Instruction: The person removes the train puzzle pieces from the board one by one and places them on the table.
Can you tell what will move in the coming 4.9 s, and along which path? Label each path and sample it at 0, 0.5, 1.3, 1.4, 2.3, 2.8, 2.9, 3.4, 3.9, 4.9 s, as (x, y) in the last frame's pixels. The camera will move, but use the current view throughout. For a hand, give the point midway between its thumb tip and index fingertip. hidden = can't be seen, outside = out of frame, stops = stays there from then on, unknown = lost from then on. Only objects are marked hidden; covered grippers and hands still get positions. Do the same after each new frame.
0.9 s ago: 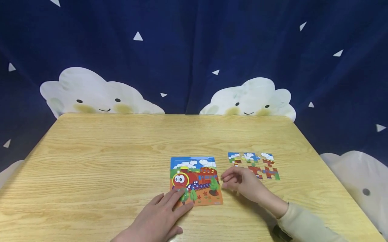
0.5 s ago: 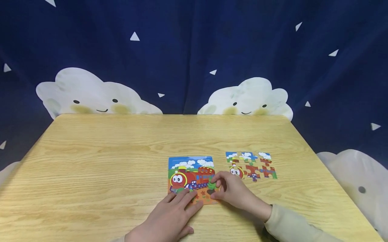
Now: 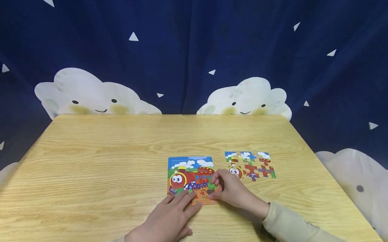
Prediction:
corner puzzle piece with pine tree and orange ground: (210, 193) (208, 191) (239, 189) (243, 189) (274, 187) stops
left hand: (200, 218) (200, 218) (200, 217) (200, 217) (200, 217) (200, 217) (200, 217) (195, 218) (185, 219) (184, 219)
right hand: (212, 191) (210, 187) (241, 186) (245, 186) (274, 186) (274, 185) (270, 183) (228, 183) (209, 184) (189, 191)

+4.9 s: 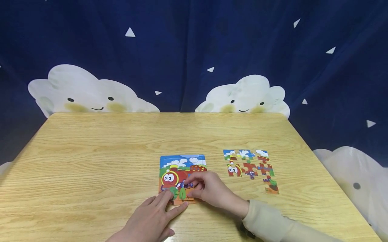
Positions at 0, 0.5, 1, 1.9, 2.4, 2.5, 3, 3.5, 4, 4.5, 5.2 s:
edge puzzle piece with slim tree and train wheels: (186, 193) (197, 192) (225, 189) (252, 186) (252, 186) (251, 185) (255, 187) stops
corner puzzle piece with round green tree: (170, 192) (170, 192) (170, 192) (170, 192) (170, 192) (170, 192) (170, 192) (170, 192) (172, 194) (170, 195) (185, 194)
left hand: (183, 218) (184, 217) (185, 216) (184, 215) (185, 216) (185, 216) (176, 216) (168, 220) stops
right hand: (188, 190) (199, 189) (227, 184) (256, 183) (255, 183) (252, 182) (215, 185) (185, 190) (179, 190) (174, 192) (185, 186)

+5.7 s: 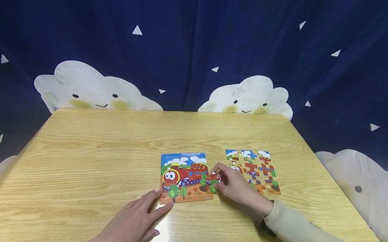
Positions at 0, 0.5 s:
corner puzzle piece with round green tree: (214, 186) (238, 184)
right hand: (214, 181) (238, 179)

